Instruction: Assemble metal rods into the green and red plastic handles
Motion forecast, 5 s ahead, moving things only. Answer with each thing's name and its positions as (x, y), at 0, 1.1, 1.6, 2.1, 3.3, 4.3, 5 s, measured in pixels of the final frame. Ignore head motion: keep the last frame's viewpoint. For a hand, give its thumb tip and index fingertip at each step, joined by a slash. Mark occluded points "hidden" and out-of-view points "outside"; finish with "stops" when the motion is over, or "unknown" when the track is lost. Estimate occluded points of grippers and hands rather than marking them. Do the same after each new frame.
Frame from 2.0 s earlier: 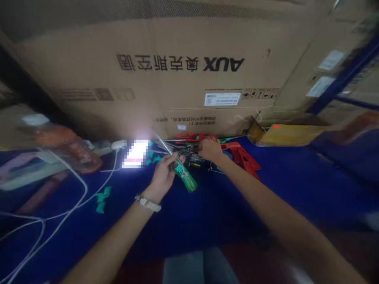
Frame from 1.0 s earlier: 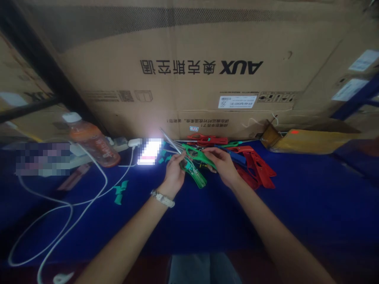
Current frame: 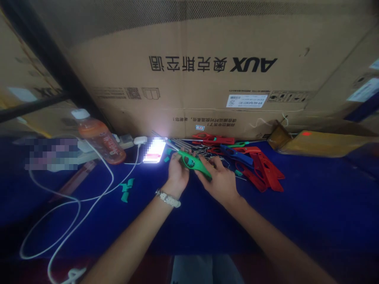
green handle assembly with metal rod: (187, 162) (186, 156) (186, 153) stops
green plastic handle shell half: (195, 163) (200, 161) (200, 158) (199, 163) (192, 160) (197, 168) (207, 164)
left hand: (184, 152)/(180, 151) (188, 149)/(187, 148) (188, 145)/(189, 150) (185, 142)/(185, 148) (189, 145)/(190, 154) (186, 143)/(189, 147) (185, 142)/(184, 148)
right hand: (198, 170)/(199, 155) (207, 165)/(203, 153) (206, 165)/(204, 153) (210, 169)/(207, 163) (203, 156)/(196, 154) (207, 161)/(198, 155) (203, 173)/(207, 150)

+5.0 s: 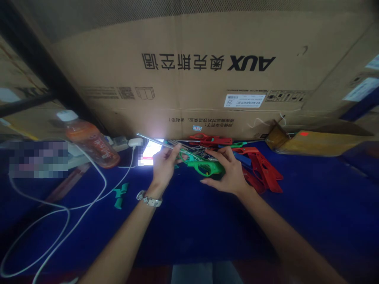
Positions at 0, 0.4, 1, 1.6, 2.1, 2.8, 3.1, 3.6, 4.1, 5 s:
green plastic handle shell half: (205, 166) (207, 158) (201, 168) (200, 170) (212, 157) (205, 160) (205, 158) (211, 152) (212, 156) (209, 159)
right hand: (201, 176)/(206, 152) (206, 165)/(210, 154) (203, 169)/(204, 166) (205, 171)/(204, 166) (201, 164)/(201, 159) (200, 173)/(200, 164) (200, 171)/(202, 159) (200, 164)/(202, 166) (202, 166)/(199, 172) (201, 169)/(201, 175)

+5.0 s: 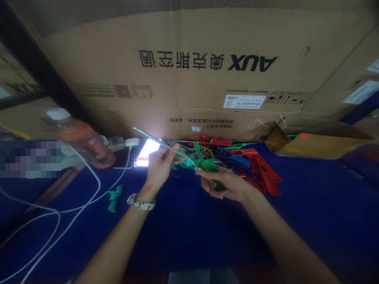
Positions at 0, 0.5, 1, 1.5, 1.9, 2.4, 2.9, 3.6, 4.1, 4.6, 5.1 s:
green plastic handle shell half: (207, 162) (207, 156) (210, 154) (204, 155) (203, 156) (201, 156) (204, 156) (207, 159) (199, 168) (197, 168) (212, 155)
right hand: (199, 172)/(199, 178) (195, 172)/(201, 163) (198, 166)/(202, 164) (198, 167)/(200, 168) (198, 168)/(201, 171) (201, 169)/(201, 171) (197, 170)/(202, 168) (197, 170)/(201, 167) (199, 168)/(197, 163) (198, 168)/(197, 168) (196, 164)/(198, 164)

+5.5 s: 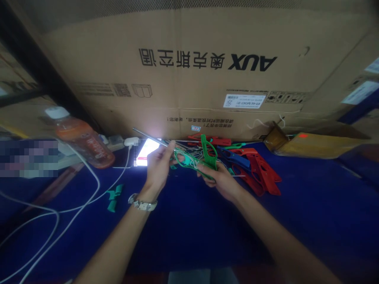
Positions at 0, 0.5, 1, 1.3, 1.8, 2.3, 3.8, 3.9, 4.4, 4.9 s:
green plastic handle shell half: (209, 155) (212, 155) (203, 170) (198, 173) (195, 169) (205, 163) (206, 153) (207, 153) stops
right hand: (196, 166)/(198, 168) (195, 164)/(197, 169) (203, 169)/(201, 161) (206, 170)/(198, 159) (201, 173)/(195, 161) (198, 171)/(199, 163) (200, 164)/(203, 171) (200, 164)/(202, 170) (199, 164)/(200, 170) (195, 167)/(199, 167)

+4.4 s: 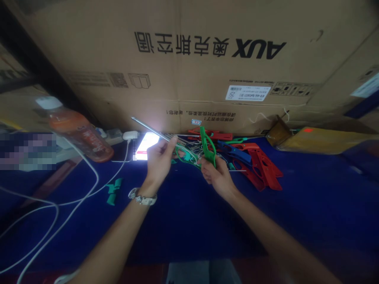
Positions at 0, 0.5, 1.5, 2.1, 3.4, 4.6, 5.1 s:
green plastic handle shell half: (208, 147) (208, 149) (208, 151) (203, 150) stops
right hand: (199, 158)/(200, 164) (195, 161)/(200, 161) (193, 165)/(198, 162) (193, 164)/(199, 162) (200, 158)/(199, 164) (199, 156)/(202, 168) (193, 160)/(201, 166)

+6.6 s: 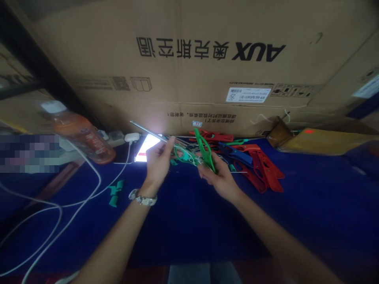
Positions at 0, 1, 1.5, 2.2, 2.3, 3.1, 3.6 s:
green plastic handle shell half: (205, 150) (205, 155) (204, 156) (201, 154) (202, 153) (196, 186) (182, 186)
left hand: (175, 137)/(177, 143) (176, 138)/(178, 143) (179, 139)/(181, 145) (180, 141)/(181, 147) (180, 140)/(180, 146) (169, 137)/(169, 144) (169, 135)/(173, 142)
right hand: (198, 166)/(197, 157) (195, 170)/(196, 162) (192, 172)/(198, 166) (200, 164)/(201, 165) (200, 164)/(201, 165) (202, 193)/(200, 179) (181, 167)/(185, 167)

